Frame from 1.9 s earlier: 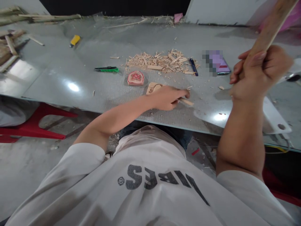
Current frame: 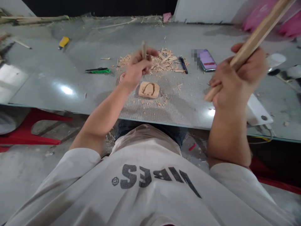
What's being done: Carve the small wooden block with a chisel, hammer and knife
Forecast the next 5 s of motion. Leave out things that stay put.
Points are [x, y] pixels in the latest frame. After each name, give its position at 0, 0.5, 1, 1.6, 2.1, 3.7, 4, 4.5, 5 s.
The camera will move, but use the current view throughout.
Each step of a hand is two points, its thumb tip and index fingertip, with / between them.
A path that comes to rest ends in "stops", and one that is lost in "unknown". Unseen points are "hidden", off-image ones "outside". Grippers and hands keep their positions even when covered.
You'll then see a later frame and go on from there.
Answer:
wooden-handled hammer: [257, 39] hidden hidden [251, 82] [259, 88] hidden [251, 89] [246, 89] [235, 91]
wooden-handled chisel: [144, 58] [142, 56] [138, 53] [138, 52] [176, 110] hidden [120, 122] [113, 92] [142, 72]
left hand: [153, 60]/[156, 56] [156, 51]/[157, 59] [151, 59]/[155, 57] [150, 54]/[144, 50] [168, 108]/[182, 110] unknown

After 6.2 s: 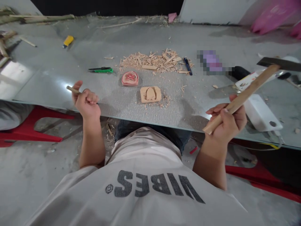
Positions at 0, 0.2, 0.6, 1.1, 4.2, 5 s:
wooden-handled hammer: [248, 92] [246, 94] [242, 93] [237, 95] [196, 48] [189, 53]
wooden-handled chisel: [80, 94] [78, 96] [83, 95] [150, 70] [121, 67] [129, 52]
wooden piece with red star: [130, 78] [130, 78] [130, 78] [130, 78] [129, 77] [141, 63]
left hand: [90, 91]/[81, 80] [92, 91]/[80, 83] [87, 77]/[87, 79] [163, 70]/[160, 61] [125, 80]/[127, 65] [133, 65]/[134, 52]
right hand: [220, 114]/[229, 98] [220, 116]/[229, 98] [216, 115]/[221, 100] [211, 113]/[218, 102] [194, 74]/[199, 62] [186, 77]/[196, 66]

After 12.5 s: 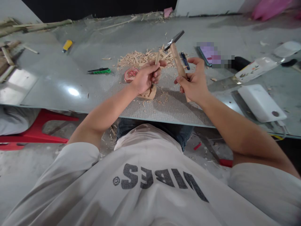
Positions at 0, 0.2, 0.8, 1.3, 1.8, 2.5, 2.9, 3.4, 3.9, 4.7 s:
wooden-handled hammer: [179, 65] [179, 65] [179, 66] [178, 65] [189, 52] [200, 48] [231, 42] [212, 83] [216, 85] [213, 90]
wooden-handled chisel: [155, 70] [154, 70] [153, 70] [154, 72] [156, 71] [162, 77] [164, 72] [165, 78] [169, 76] [169, 79]
left hand: [157, 60]/[160, 61] [149, 53]/[159, 58] [156, 61]/[159, 61] [154, 61]/[162, 52] [159, 64]/[162, 66] [165, 70]/[164, 75] [170, 68]/[164, 68] [173, 74]/[169, 73] [175, 72]/[169, 73] [178, 77]/[177, 65]
right hand: [170, 77]/[184, 64] [170, 78]/[183, 63] [169, 78]/[183, 63] [169, 78]/[182, 63] [181, 65]/[185, 62] [188, 60]/[194, 56] [219, 66]/[220, 52] [205, 97]/[206, 90] [207, 104]/[209, 95] [202, 109]/[198, 108]

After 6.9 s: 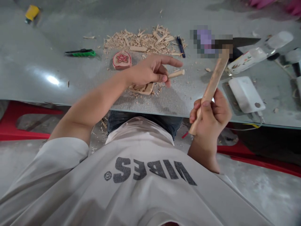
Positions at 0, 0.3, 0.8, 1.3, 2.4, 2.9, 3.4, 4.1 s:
wooden-handled hammer: [214, 80] [205, 81] [194, 82] [185, 83] [194, 85] [193, 78] [208, 73] [218, 76]
wooden-handled chisel: [167, 77] [164, 68] [145, 50] [158, 54] [161, 63] stops
left hand: [170, 83]/[181, 67] [175, 70]/[168, 69] [147, 47]/[149, 48] [163, 48]/[165, 53] [166, 61]/[167, 66] [166, 59]/[168, 59] [163, 61]/[168, 43] [164, 62]/[166, 50]
right hand: [200, 98]/[205, 85] [193, 96]/[197, 84] [181, 98]/[186, 85] [173, 99]/[179, 84] [186, 108]/[189, 93] [184, 104]/[190, 86] [185, 102]/[193, 83] [191, 107]/[202, 84]

